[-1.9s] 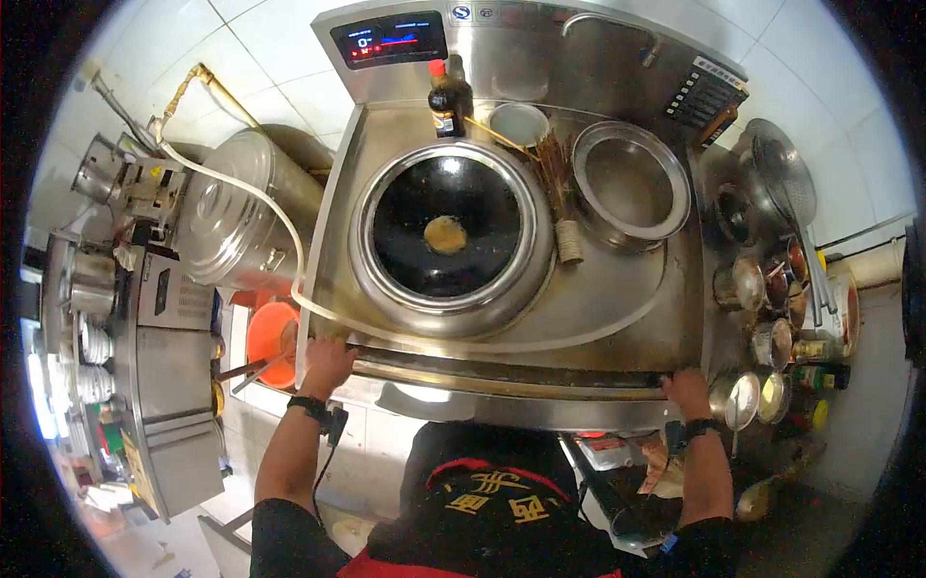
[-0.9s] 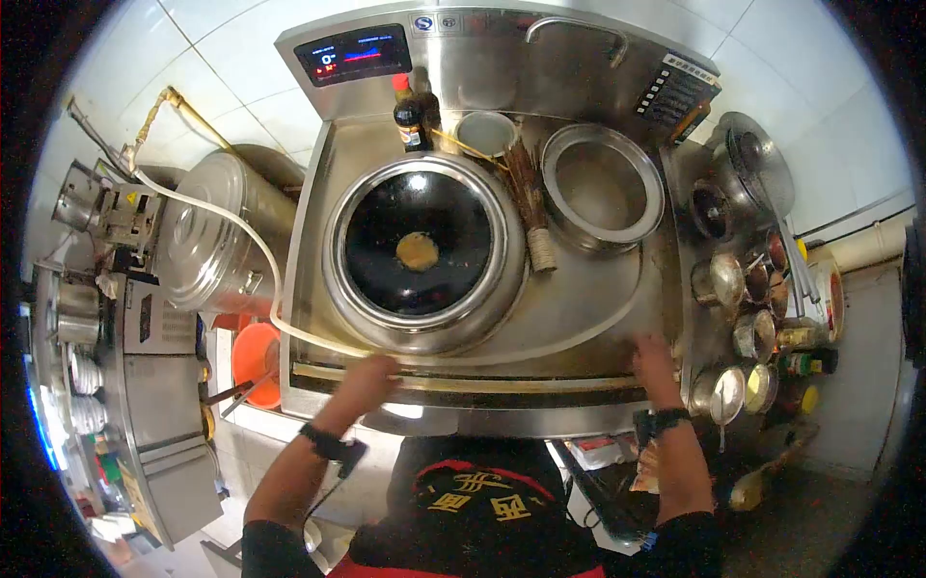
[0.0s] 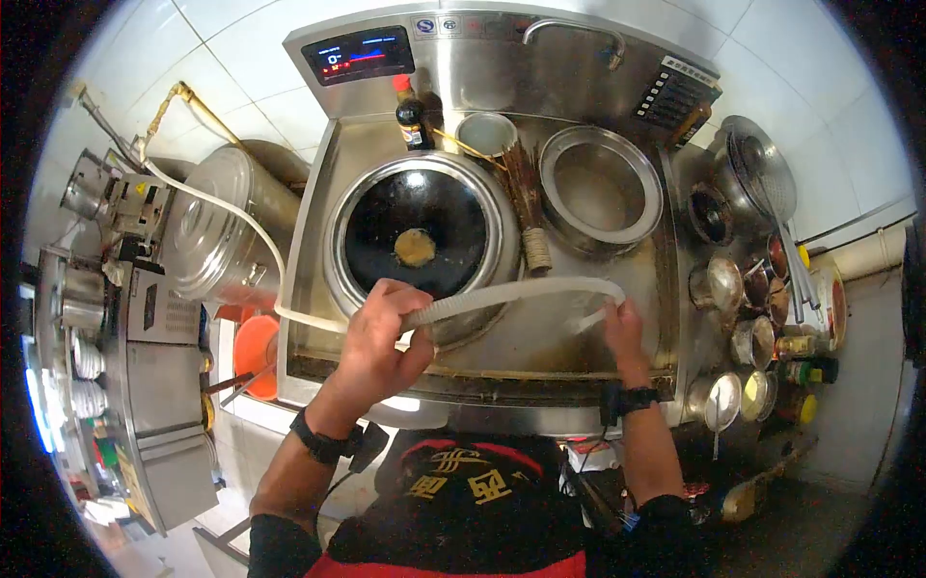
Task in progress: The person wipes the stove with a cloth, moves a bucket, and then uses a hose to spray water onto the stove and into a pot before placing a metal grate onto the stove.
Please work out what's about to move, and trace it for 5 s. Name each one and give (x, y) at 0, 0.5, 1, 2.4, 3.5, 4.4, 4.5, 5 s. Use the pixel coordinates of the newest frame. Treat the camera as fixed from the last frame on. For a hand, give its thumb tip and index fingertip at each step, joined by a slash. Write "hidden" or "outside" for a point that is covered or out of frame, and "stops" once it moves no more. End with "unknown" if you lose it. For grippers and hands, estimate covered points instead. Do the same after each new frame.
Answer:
white corrugated hose: (412, 319) (411, 349) (390, 346) (401, 374) (430, 389) (409, 385) (406, 386) (415, 378)
left hand: (426, 328)/(427, 301) (421, 368)/(395, 349) (349, 396)/(320, 378) (368, 405)/(350, 394) (371, 424)/(350, 412) (331, 409)/(309, 397) (330, 409)/(309, 396) (350, 406)/(331, 391)
right hand: (606, 306)/(611, 303) (508, 370)/(515, 366) (419, 389)/(424, 381) (501, 381)/(509, 372) (426, 388)/(432, 370) (381, 392)/(382, 377) (363, 393)/(365, 378) (534, 393)/(544, 384)

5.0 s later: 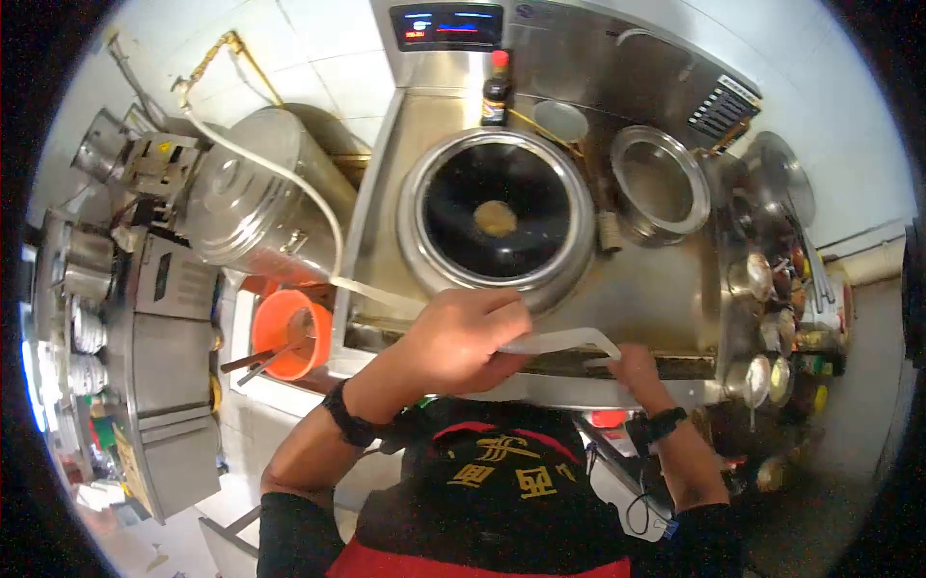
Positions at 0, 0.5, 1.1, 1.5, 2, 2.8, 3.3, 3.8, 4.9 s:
white corrugated hose: (514, 344) (574, 337) (589, 328) (584, 333) (584, 331) (568, 335) (551, 352) (554, 304) (526, 318)
left hand: (517, 355)/(512, 335) (590, 346)/(591, 325) (614, 335)/(616, 317) (606, 337)/(613, 319) (597, 338)/(603, 319) (575, 338)/(581, 322) (584, 347)/(589, 335) (545, 282)/(538, 275) (544, 305)/(538, 303)
right hand: (608, 366)/(615, 357) (648, 371)/(654, 362) (689, 364)/(695, 357) (707, 361)/(712, 357) (717, 363)/(725, 360) (709, 364)/(715, 357) (685, 367)/(684, 362) (684, 364)/(674, 364) (684, 366)/(670, 368)

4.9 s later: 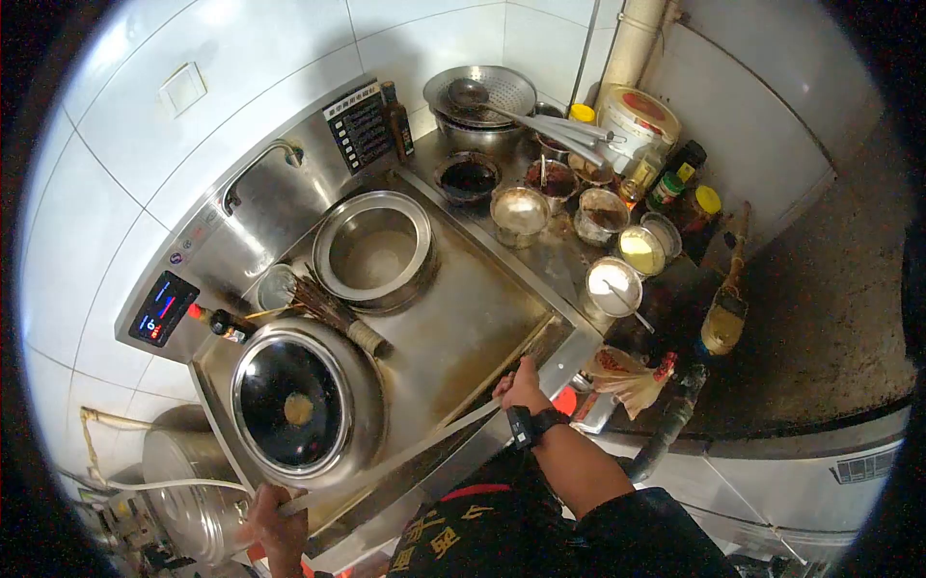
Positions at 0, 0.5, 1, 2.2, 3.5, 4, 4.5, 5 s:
white corrugated hose: (313, 500) (320, 498) (321, 500) (380, 497) (345, 496) (293, 500) (281, 494) (285, 492)
left hand: (299, 496)/(284, 506) (307, 494)/(292, 502) (311, 497)/(295, 499) (365, 506)/(352, 492) (328, 511)/(320, 500) (279, 508)/(270, 505) (259, 510)/(250, 510) (254, 517)/(244, 514)
right hand: (530, 355)/(515, 374) (525, 351)/(519, 370) (526, 350)/(523, 369) (552, 335)/(564, 348) (547, 348)/(566, 354) (480, 400)/(508, 402) (449, 437)/(475, 427) (407, 468)/(433, 458)

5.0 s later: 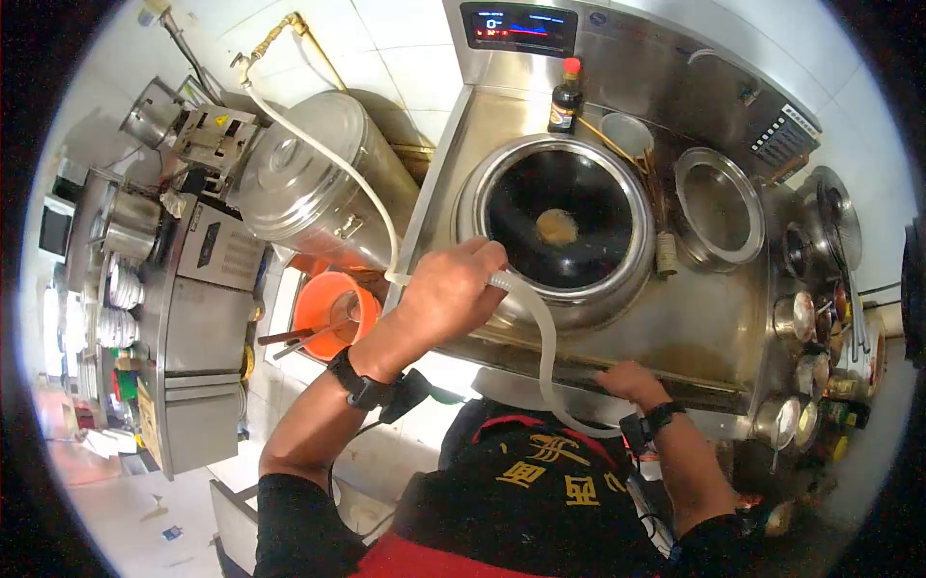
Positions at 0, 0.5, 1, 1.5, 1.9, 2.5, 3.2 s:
white corrugated hose: (506, 282) (499, 287) (497, 298) (494, 329) (491, 338) (488, 341) (532, 358)
left hand: (497, 282)/(497, 267) (492, 286)/(486, 273) (473, 299)/(482, 280) (474, 330)/(472, 325) (473, 334)/(473, 330) (437, 329)/(425, 326) (441, 341)/(426, 312)
right hand: (599, 375)/(617, 388) (569, 370)/(586, 382) (533, 366)/(548, 361) (703, 384)/(708, 380) (701, 387)/(708, 381) (718, 399)/(721, 398) (730, 400)/(734, 411)

